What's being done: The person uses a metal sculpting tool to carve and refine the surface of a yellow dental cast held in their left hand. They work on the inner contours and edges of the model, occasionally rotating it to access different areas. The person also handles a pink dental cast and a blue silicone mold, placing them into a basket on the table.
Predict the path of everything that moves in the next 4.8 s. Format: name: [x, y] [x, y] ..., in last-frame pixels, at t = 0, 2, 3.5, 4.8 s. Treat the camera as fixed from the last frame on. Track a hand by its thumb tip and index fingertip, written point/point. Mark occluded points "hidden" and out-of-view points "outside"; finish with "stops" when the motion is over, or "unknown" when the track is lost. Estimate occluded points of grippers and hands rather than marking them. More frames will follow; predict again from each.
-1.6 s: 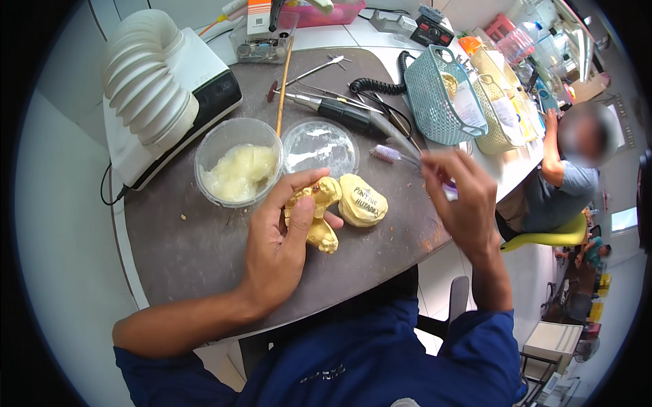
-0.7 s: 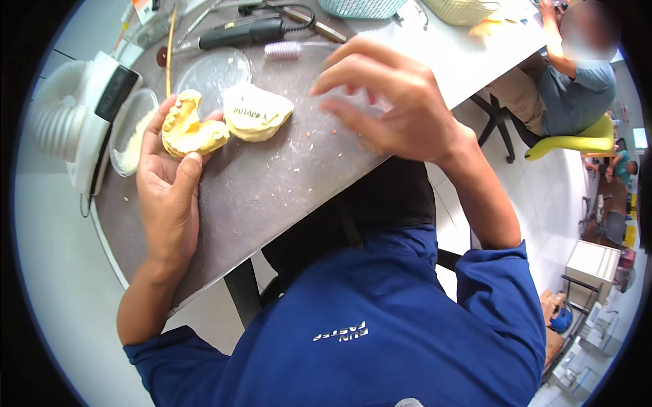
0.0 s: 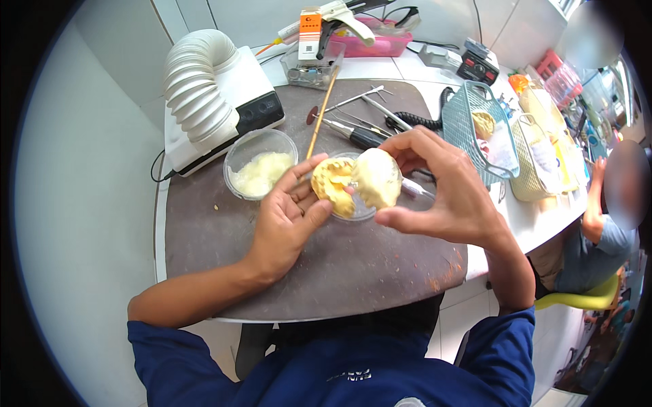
yellow dental cast with tooth gap: [333, 184] [313, 190] [271, 190] [269, 196]
pale yellow cast with handwriting: [377, 178] [558, 151] [561, 175] hidden
left hand: [333, 202]/[324, 158] [307, 214]/[297, 168] [257, 193]/[264, 169] [257, 194]/[254, 169]
right hand: [389, 214]/[384, 159] [544, 151]/[548, 148] [553, 179]/[561, 174] [540, 172]/[539, 162]

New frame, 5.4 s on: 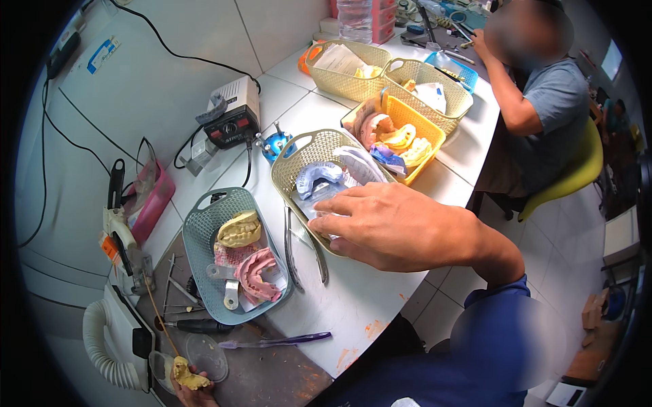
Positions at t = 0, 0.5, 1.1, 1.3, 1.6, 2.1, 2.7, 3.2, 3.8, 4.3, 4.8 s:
pale pink dental cast: [374, 127] [374, 127] [374, 127] [374, 127] [376, 125] [409, 136] [405, 235] [360, 186] [365, 301] [337, 313] [345, 314]
blue dental cast: [319, 176] [319, 176] [305, 180] [311, 180] stops
stack of paper slips and packets: [341, 188] [341, 188] [340, 188] [351, 204] stops
right hand: [345, 244]/[337, 229] [339, 238]/[339, 225] [331, 184]/[333, 179] [380, 103]/[376, 101] [383, 120]/[379, 110] [428, 128]/[418, 107] [420, 222]/[400, 210] [380, 173]/[361, 166] [378, 278]/[349, 262] [351, 308]/[345, 297] [348, 219]/[339, 195]

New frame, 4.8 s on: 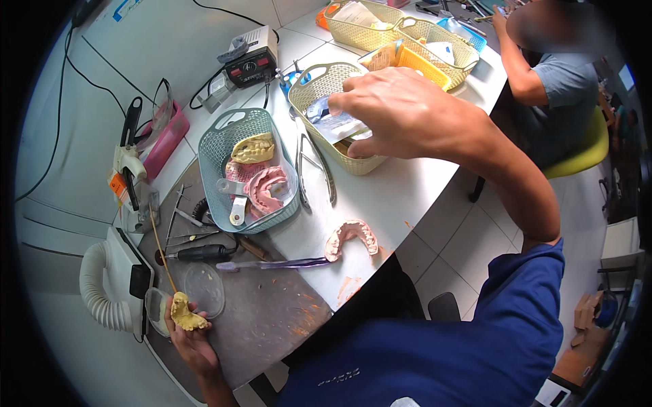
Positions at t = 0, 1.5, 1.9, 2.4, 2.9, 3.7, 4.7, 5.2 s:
yellow dental cast with tooth gap: [186, 314] [187, 320] [192, 314] [193, 315] [189, 315] [189, 315] [196, 297] [201, 303]
pale pink dental cast: [351, 235] [351, 235] [351, 235] [351, 235] [351, 235] [352, 217] hidden hidden
blue dental cast: [318, 108] [317, 103] [319, 104] [320, 105] [322, 107] [322, 107] [326, 90] [215, 199]
stack of paper slips and packets: [343, 126] [353, 92] [340, 74] [325, 97] [350, 128] stops
small yellow dental arch cast: [351, 149] [351, 149] [345, 140] [336, 127] [351, 114] [331, 115] hidden hidden
left hand: [175, 325]/[168, 299] [176, 330]/[168, 307] [182, 326]/[179, 295] [181, 326]/[177, 298] [177, 326]/[172, 298] [178, 327]/[172, 299] [183, 312]/[189, 283] [187, 310]/[190, 278]
right hand: [360, 136]/[353, 112] [370, 124]/[358, 117] [348, 120]/[344, 114] [369, 103]/[362, 93] [358, 88]/[361, 81] [382, 192]/[382, 184] [333, 95]/[337, 87] [247, 144]/[251, 137]

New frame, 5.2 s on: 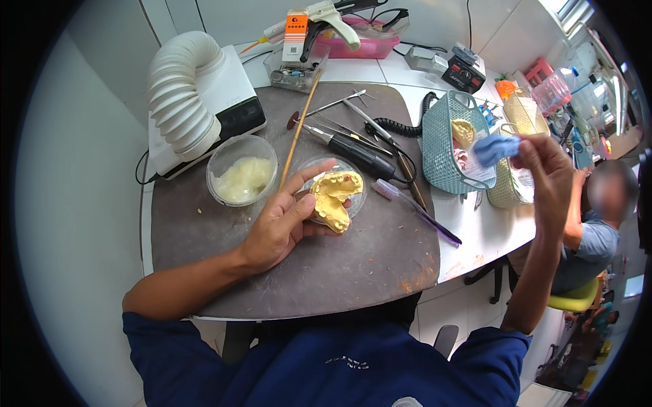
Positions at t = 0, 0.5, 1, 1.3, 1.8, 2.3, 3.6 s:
blue dental cast: [495, 150] [383, 208] [378, 225] [348, 192] [351, 199] stops
left hand: [316, 193]/[333, 165] [320, 193]/[332, 161] [322, 196]/[331, 160] [327, 198]/[336, 164] [330, 204]/[334, 169] [322, 200]/[329, 171] [333, 241]/[318, 169]
right hand: [520, 145]/[512, 140] [408, 209]/[410, 200] [397, 249]/[382, 195] [358, 227]/[355, 158] [354, 241]/[360, 167] [355, 237]/[356, 167] [364, 232]/[358, 192]

